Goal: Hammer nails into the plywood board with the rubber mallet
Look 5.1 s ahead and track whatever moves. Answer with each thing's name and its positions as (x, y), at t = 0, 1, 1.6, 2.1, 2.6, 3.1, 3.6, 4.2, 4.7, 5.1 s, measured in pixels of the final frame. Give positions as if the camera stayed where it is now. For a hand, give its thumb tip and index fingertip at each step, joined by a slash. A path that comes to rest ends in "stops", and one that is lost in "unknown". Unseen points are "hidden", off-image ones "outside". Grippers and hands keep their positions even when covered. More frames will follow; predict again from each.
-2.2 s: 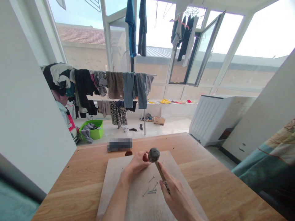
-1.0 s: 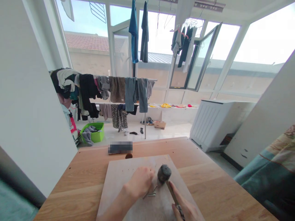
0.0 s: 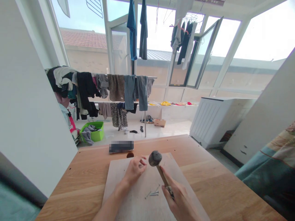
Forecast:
rubber mallet: (160, 171) (172, 185) (172, 185) (172, 185) (170, 184) (149, 170) (148, 173) (167, 185) stops
metal nail: (158, 188) (160, 183) (156, 172) (141, 164) (140, 165) stops
metal nail: (148, 195) (148, 195) (148, 195) (148, 195) (148, 195) (148, 195) (148, 195) (148, 195) (148, 184) (135, 163)
left hand: (145, 166)/(147, 161) (160, 190)/(161, 186) (152, 177)/(156, 178) (141, 165)/(141, 165) (140, 167)/(141, 166) (139, 167)/(141, 161) (139, 168)/(142, 162) (146, 184)/(147, 182) (144, 186)/(149, 186) (135, 164)/(135, 165)
right hand: (164, 186)/(160, 166) (178, 201)/(170, 181) (178, 200)/(171, 180) (179, 201)/(172, 181) (176, 199)/(170, 178) (154, 184)/(149, 163) (153, 187)/(147, 166) (173, 201)/(168, 181) stops

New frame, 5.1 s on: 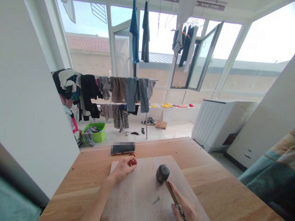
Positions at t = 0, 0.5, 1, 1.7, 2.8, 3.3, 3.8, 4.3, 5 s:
rubber mallet: (168, 187) (168, 187) (168, 187) (168, 187) (165, 186) (144, 174) (156, 179) (166, 187) (166, 188)
metal nail: (156, 200) (156, 200) (156, 200) (156, 200) (156, 200) (156, 200) (156, 200) (146, 181) (135, 161)
left hand: (136, 166)/(136, 166) (131, 170)/(135, 171) (131, 171)/(136, 173) (133, 171)/(140, 171) (136, 170)/(139, 166) (133, 170)/(136, 170) (137, 171)/(137, 165) (158, 203)/(162, 199) (134, 165)/(136, 165)
right hand: (175, 204)/(169, 182) (175, 204)/(168, 183) (174, 204)/(169, 182) (175, 205)/(168, 182) (169, 201)/(165, 180) (149, 189)/(144, 169) (160, 194)/(155, 174) (171, 205)/(166, 184) (172, 206)/(166, 184)

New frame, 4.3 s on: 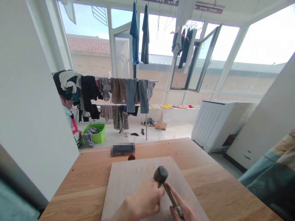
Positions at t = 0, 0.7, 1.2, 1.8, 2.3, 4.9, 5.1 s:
rubber mallet: (166, 188) (166, 189) (166, 189) (165, 188) (140, 173) (162, 189) (155, 184)
metal nail: (146, 182) (135, 162) (131, 168) (132, 169) stops
metal nail: (156, 202) (156, 202) (156, 202) (156, 202) hidden (126, 170) (126, 170)
left hand: (158, 205)/(162, 200) (134, 165)/(136, 166) (129, 169)/(132, 169) (130, 172)/(134, 167) (130, 171)/(131, 170) (125, 173)/(126, 174) (125, 173)/(125, 173)
right hand: (171, 206)/(166, 185) (172, 207)/(167, 185) (171, 206)/(167, 185) (170, 204)/(166, 184) (144, 188)/(139, 168) (165, 204)/(162, 184) (158, 199)/(156, 179)

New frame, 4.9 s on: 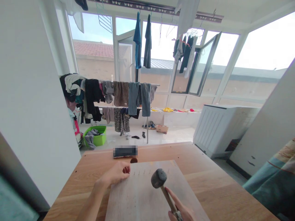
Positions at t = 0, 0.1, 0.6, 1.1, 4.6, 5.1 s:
rubber mallet: (165, 193) (158, 187) (137, 177) (137, 181) (168, 201) (170, 194)
right hand: (168, 208)/(164, 187) (161, 203)/(159, 183) (142, 194)/(137, 171) (141, 199)/(135, 175) unknown

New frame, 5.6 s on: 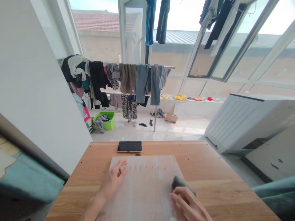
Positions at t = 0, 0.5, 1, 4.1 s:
rubber mallet: (178, 194) (178, 204) stops
left hand: (126, 169)/(127, 163) (130, 166)/(133, 164) (135, 167)/(139, 164) outside/(141, 196)
right hand: (175, 193)/(169, 188) (165, 162)/(160, 164) (157, 163)/(156, 170) (172, 197)/(165, 194)

